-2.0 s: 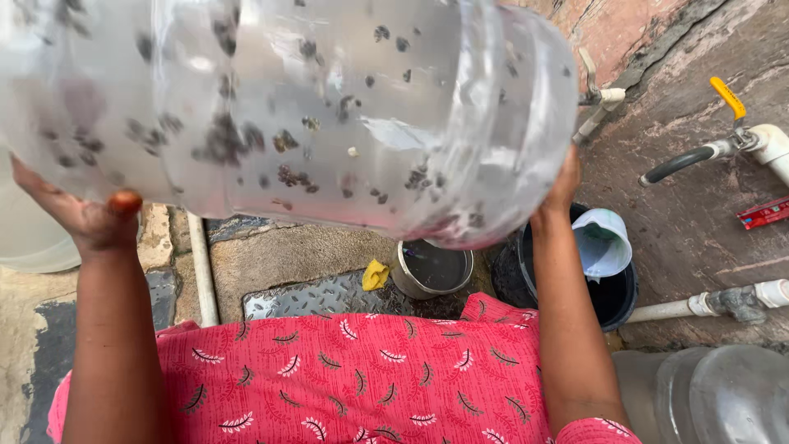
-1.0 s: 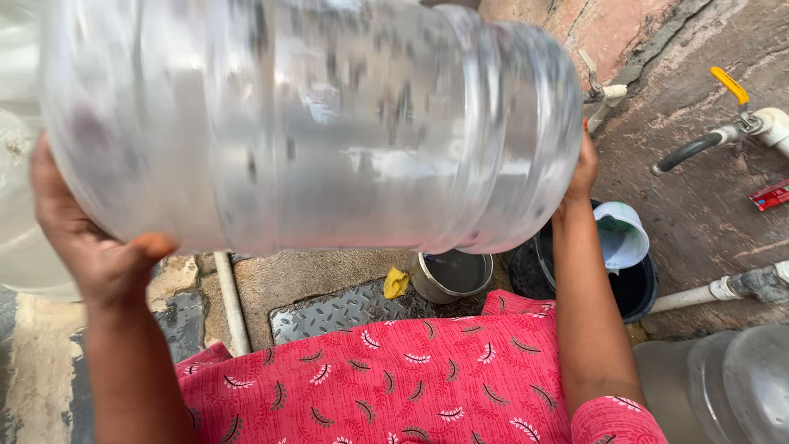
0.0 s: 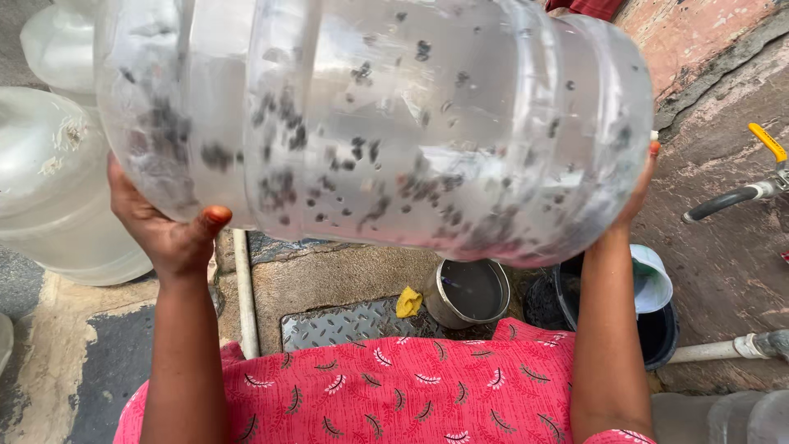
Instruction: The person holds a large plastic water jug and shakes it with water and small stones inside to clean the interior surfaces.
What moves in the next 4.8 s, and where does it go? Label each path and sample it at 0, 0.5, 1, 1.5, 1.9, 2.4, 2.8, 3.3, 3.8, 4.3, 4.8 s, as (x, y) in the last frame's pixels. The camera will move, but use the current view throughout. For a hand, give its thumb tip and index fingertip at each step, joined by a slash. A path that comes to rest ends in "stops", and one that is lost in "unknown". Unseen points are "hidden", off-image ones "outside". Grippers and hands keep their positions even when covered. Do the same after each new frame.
large clear plastic water jug: (376, 123) (349, 199) (343, 124) (346, 157) (367, 118) (337, 177) (362, 137) (348, 214) (329, 130) (334, 143) (339, 145)
small dark stones: (345, 166) (332, 146) (319, 126) (327, 151) (333, 171) (330, 166) (328, 161) (329, 172) (331, 181) (326, 192) (323, 201)
left hand: (221, 214)/(150, 135) (238, 176)/(216, 179) (221, 211)/(144, 135) (206, 168)/(194, 150) (233, 172)/(184, 113) (217, 170)/(195, 152) (218, 230)/(139, 115) (246, 174)/(193, 178) (197, 193)/(134, 128) (166, 144)/(175, 140) (197, 140)/(188, 140)
right hand: (649, 142)/(604, 134) (522, 172)/(503, 196) (618, 139)/(565, 134) (541, 163)/(517, 170) (609, 143)/(578, 130) (522, 168)/(504, 183) (622, 145)/(573, 132) (508, 194)/(498, 219) (600, 138)/(566, 127) (547, 147)/(528, 149) (537, 157)/(517, 166)

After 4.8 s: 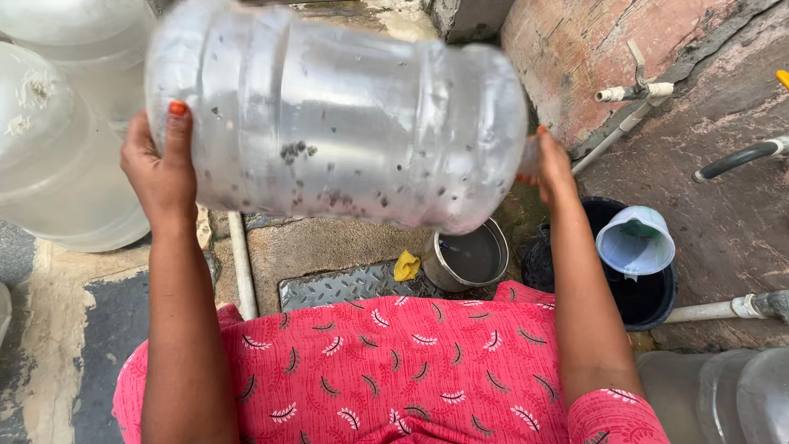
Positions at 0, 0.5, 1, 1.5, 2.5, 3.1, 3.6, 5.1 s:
large clear plastic water jug: (335, 120) (328, 96) (340, 136) (311, 96) (349, 112) (344, 150) (341, 111) (329, 96)
small dark stones: (320, 179) (318, 181) (316, 182) (334, 155) (388, 72) (391, 214) (325, 168) hidden
left hand: (182, 115)/(174, 116) (43, 145)/(95, 106) (195, 117)/(179, 120) (28, 183)/(47, 117) (173, 199)/(97, 100) (207, 141)/(190, 133) (182, 147)/(170, 114) (56, 141)/(99, 116)
right hand: (545, 130)/(524, 140) (623, 102)/(567, 104) (548, 131)/(519, 165) (625, 100)/(587, 88) (645, 102)/(607, 96) (541, 134)/(524, 149) (576, 116)/(541, 125) (615, 117)/(575, 111)

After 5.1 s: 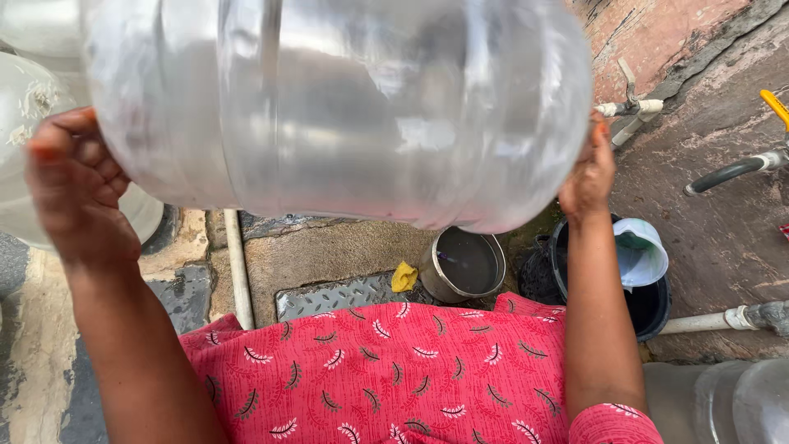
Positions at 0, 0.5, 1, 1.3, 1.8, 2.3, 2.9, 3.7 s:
large clear plastic water jug: (339, 105) (354, 182) (356, 101) (365, 126) (346, 108) (356, 153) (354, 99) (305, 103)
small dark stones: hidden (369, 167) (352, 175) (340, 181) (355, 184) (368, 188) (369, 22) hidden
left hand: (73, 148)/(112, 122) (242, 153)/(196, 163) (123, 195)/(106, 117) (229, 149)/(194, 121) (118, 161)/(121, 117) (236, 144)/(204, 132) (199, 216)/(104, 93) outside/(43, 146)
right hand: (619, 130)/(579, 123) (535, 161)/(512, 199) (644, 124)/(605, 107) (586, 131)/(552, 147) (607, 125)/(585, 110) (546, 154)/(526, 172) (629, 128)/(579, 123) (598, 121)/(584, 113)

